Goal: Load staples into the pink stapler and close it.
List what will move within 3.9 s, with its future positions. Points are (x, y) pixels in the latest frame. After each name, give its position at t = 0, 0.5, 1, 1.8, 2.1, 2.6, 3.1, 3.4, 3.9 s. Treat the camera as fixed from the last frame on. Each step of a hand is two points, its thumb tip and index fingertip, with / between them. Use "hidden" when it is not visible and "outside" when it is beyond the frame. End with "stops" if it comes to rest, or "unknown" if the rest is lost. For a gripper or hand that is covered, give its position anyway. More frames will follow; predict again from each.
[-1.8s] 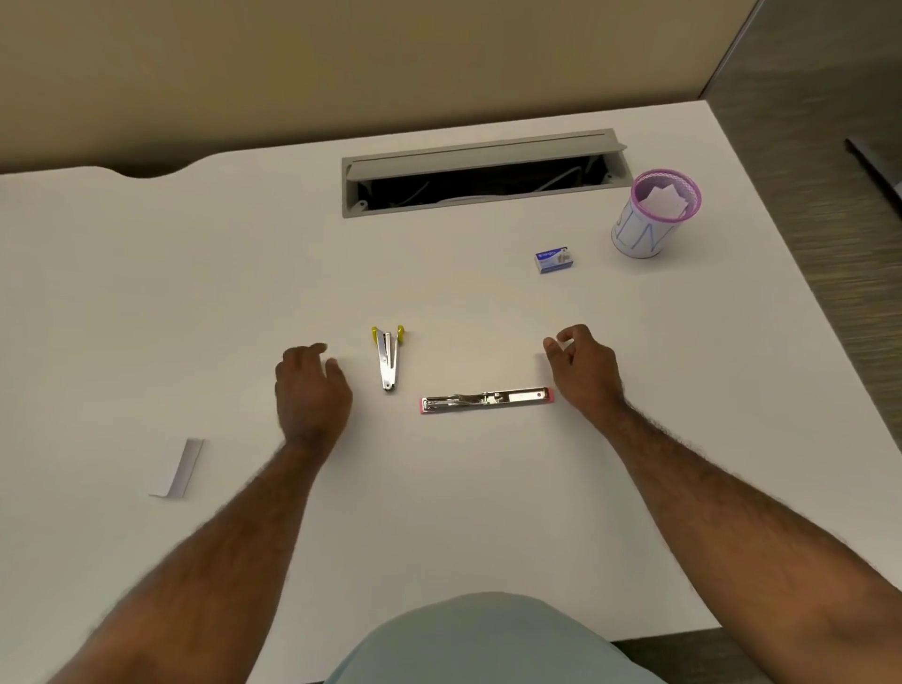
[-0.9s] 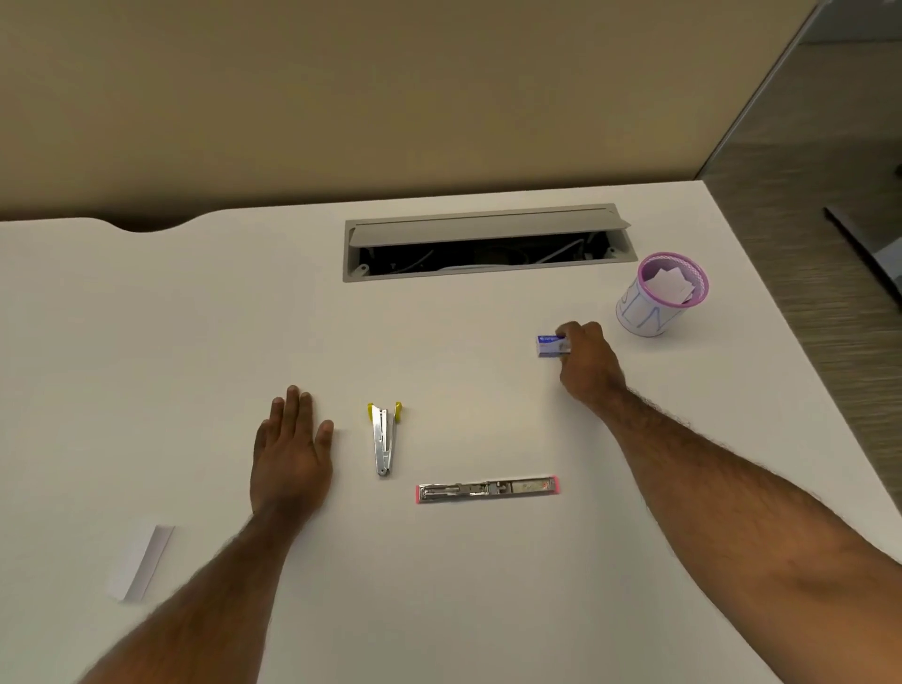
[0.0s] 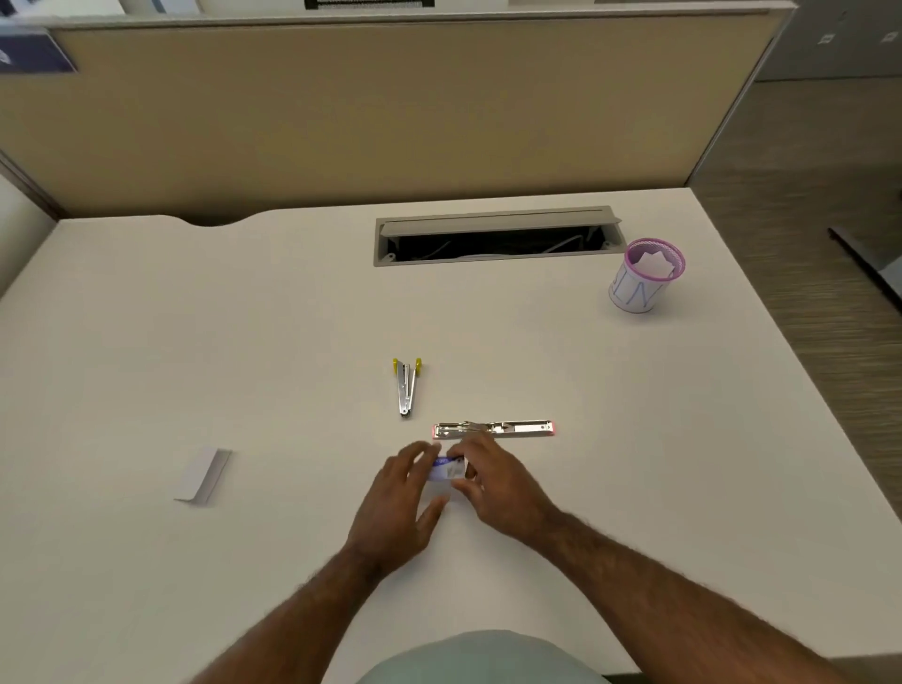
small blue staple box: (448, 468) (448, 508) stops
left hand: (444, 499)/(434, 450) (445, 513)/(440, 500) (437, 514)/(434, 493) (437, 515)/(435, 495) (437, 517)/(435, 494) (436, 516)/(434, 490) (435, 516)/(434, 492) stops
right hand: (454, 478)/(451, 453) (465, 518)/(460, 488) (473, 523)/(469, 492) (485, 502)/(493, 516) (488, 504)/(493, 517) (484, 517)/(475, 492) (482, 519)/(477, 500) (506, 492)/(507, 481) (492, 504)/(499, 516)

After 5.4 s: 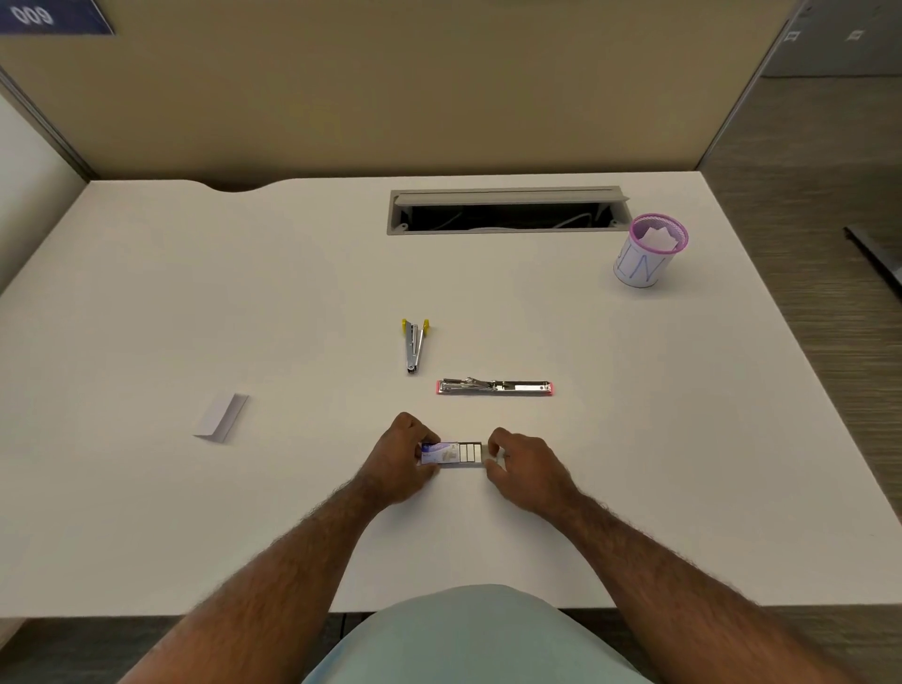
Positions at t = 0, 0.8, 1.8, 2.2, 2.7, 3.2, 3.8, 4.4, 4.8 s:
small blue staple box: (451, 453) (450, 452) (449, 454) (448, 452) (448, 449) (451, 448) (457, 397) (533, 274) (539, 271)
left hand: (438, 463)/(436, 444) (438, 464)/(436, 446) (446, 463)/(445, 437) (445, 461)/(446, 435) (447, 455)/(448, 431) (448, 456)/(449, 430) (373, 384)/(355, 364) (369, 357)/(347, 329) (368, 348)/(349, 321)
right hand: (490, 459)/(495, 454) (488, 438)/(497, 465) (470, 456)/(479, 466) (471, 457)/(475, 459) (473, 448)/(471, 457) (455, 460)/(475, 445) (462, 411)/(470, 396) (534, 284)/(546, 275) (547, 271)/(551, 264)

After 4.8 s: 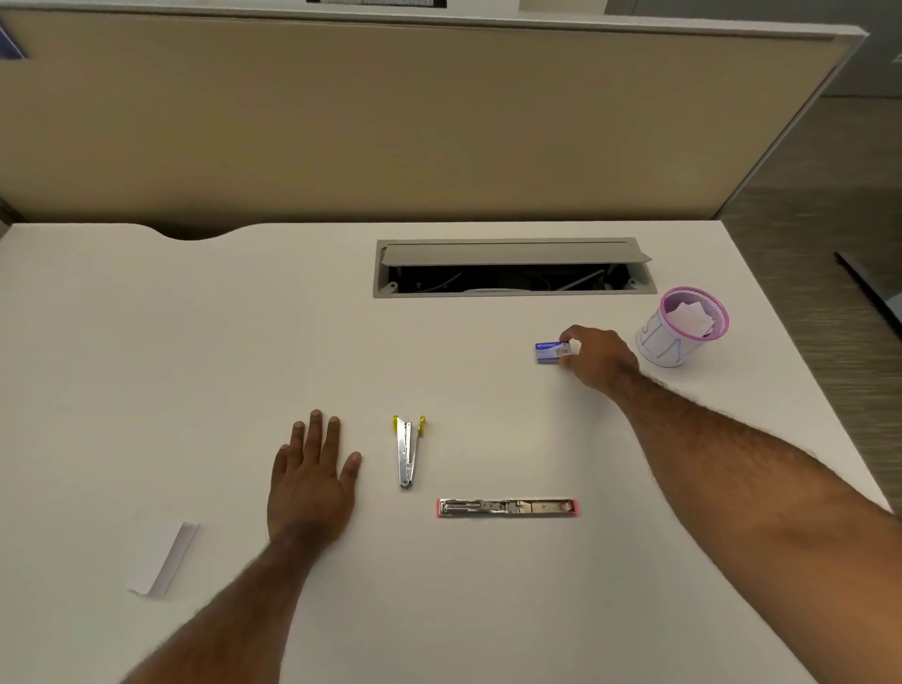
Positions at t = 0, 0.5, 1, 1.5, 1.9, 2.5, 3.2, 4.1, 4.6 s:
pink-tipped metal stapler: (507, 508) (507, 508) (507, 508) (486, 520) (476, 516) (491, 518) (471, 571) (460, 578) (459, 590)
strip of staples: hidden hidden (535, 497) (548, 498) (558, 500) (574, 502) hidden hidden hidden
left hand: (350, 456)/(327, 417) (348, 457)/(326, 421) (445, 533)/(435, 489) (459, 528)/(463, 512) (459, 529)/(460, 516) (453, 528)/(456, 515) (456, 504)/(460, 510) (465, 511)/(491, 522) (471, 514)/(501, 533)
right hand: (563, 354)/(566, 342) (561, 368)/(556, 359) (537, 496)/(539, 497) (493, 513)/(509, 526) (486, 522)/(499, 524) (569, 495)/(572, 489) (579, 525)/(574, 514) (478, 553)/(469, 525) (476, 558)/(465, 511)

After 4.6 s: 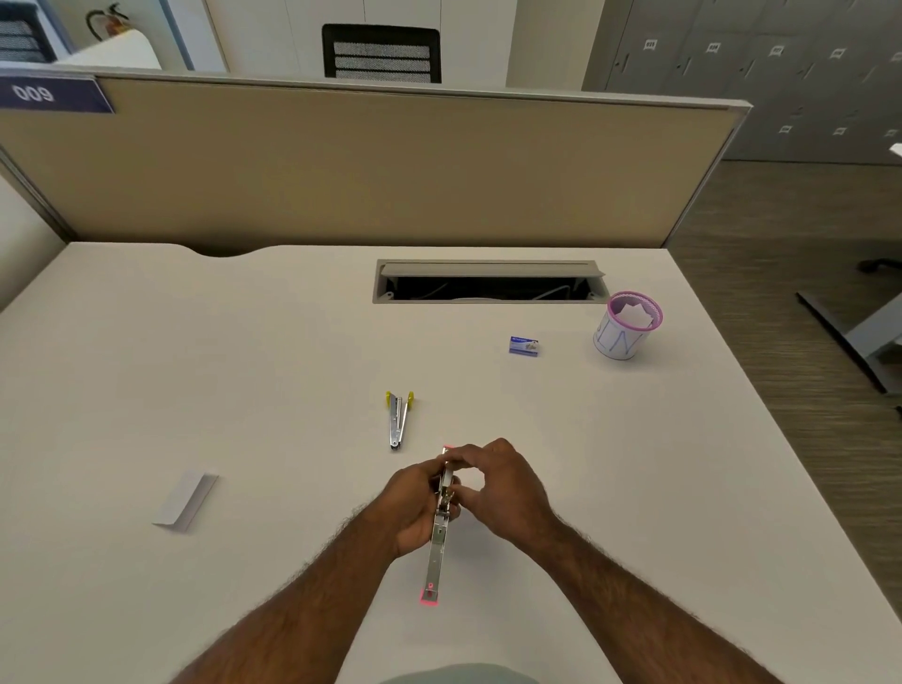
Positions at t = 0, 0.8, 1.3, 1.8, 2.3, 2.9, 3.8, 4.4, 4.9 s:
pink-tipped metal stapler: (438, 522) (438, 523) (439, 524) (439, 522) (434, 509) (430, 490) (479, 471) (480, 469) (482, 453)
left hand: (449, 456)/(472, 468) (446, 459)/(459, 469) (447, 463)/(464, 472) (450, 462)/(467, 469) (438, 450)/(459, 456) (429, 439)/(453, 442) (488, 455)/(501, 476) (493, 471)/(498, 487) (485, 454)/(475, 482)
right hand: (451, 485)/(443, 448) (453, 487)/(438, 475) (463, 482)/(454, 462) (474, 485)/(456, 465) (442, 492)/(442, 473) (426, 553)/(413, 506) (498, 428)/(462, 446) (496, 427)/(461, 443) (501, 421)/(470, 437)

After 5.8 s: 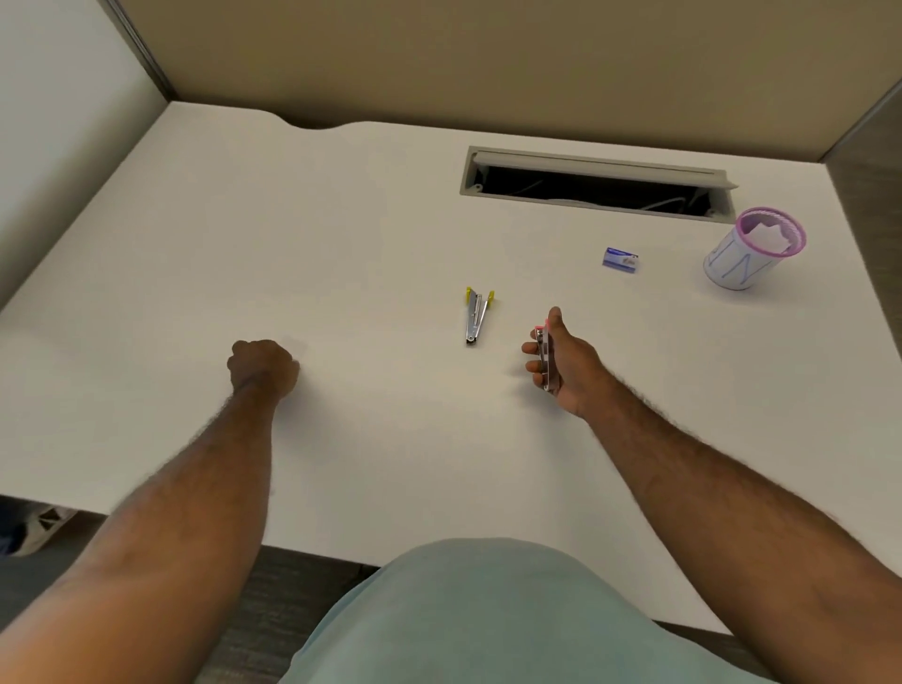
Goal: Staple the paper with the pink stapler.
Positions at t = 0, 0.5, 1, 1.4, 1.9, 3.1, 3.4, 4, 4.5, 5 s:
pink-tipped metal stapler: (545, 357) (549, 360) (507, 333) (518, 345) (517, 343) (556, 311) (562, 310) (569, 305) (578, 300) (578, 300)
folded white paper: (294, 347) (297, 346) (463, 341) (476, 345) (484, 352) (472, 343) (465, 338) (501, 295) (505, 312) (507, 311)
left hand: (287, 357)/(274, 359) (289, 373)/(280, 373) (474, 354)/(467, 349) (497, 357)/(483, 352) (503, 367)/(492, 360) (462, 356)/(468, 350) (454, 354)/(462, 348) (486, 279)/(537, 314) (464, 269)/(531, 318) (475, 274)/(536, 324)
right hand: (552, 309)/(529, 335) (552, 311)/(530, 338) (491, 335)/(491, 334) (489, 351)/(489, 337) (489, 348)/(489, 347) (548, 316)/(569, 316) (556, 303)/(579, 309) (535, 281)/(534, 298) (503, 305)/(508, 314) (495, 300)/(498, 310)

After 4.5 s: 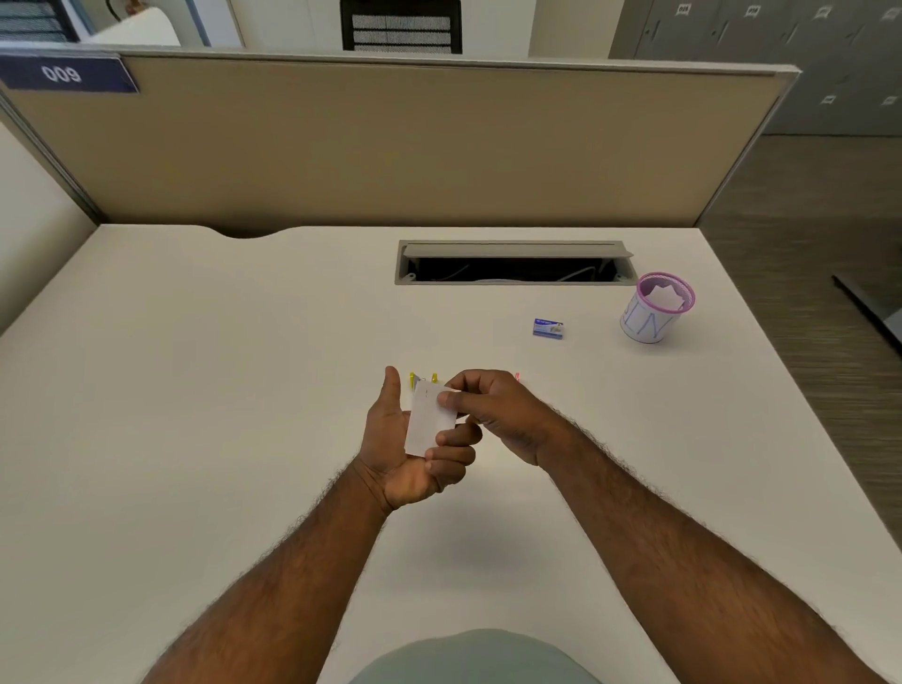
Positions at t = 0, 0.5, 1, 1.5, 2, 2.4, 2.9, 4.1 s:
folded white paper: (428, 419) (431, 419) (440, 417) (450, 395) (501, 347) (617, 283) (661, 291) hidden
left hand: (398, 367)/(465, 406) (409, 369)/(471, 412) (434, 376)/(472, 416) (433, 385)/(444, 393) (396, 348)/(386, 338) (377, 383)/(359, 359) stops
right hand: (439, 396)/(444, 404) (430, 393)/(434, 401) (442, 391)/(436, 398) (456, 393)/(461, 401) (503, 356)/(520, 335) (624, 295)/(618, 291) (682, 282)/(682, 287) (661, 291)/(688, 272)

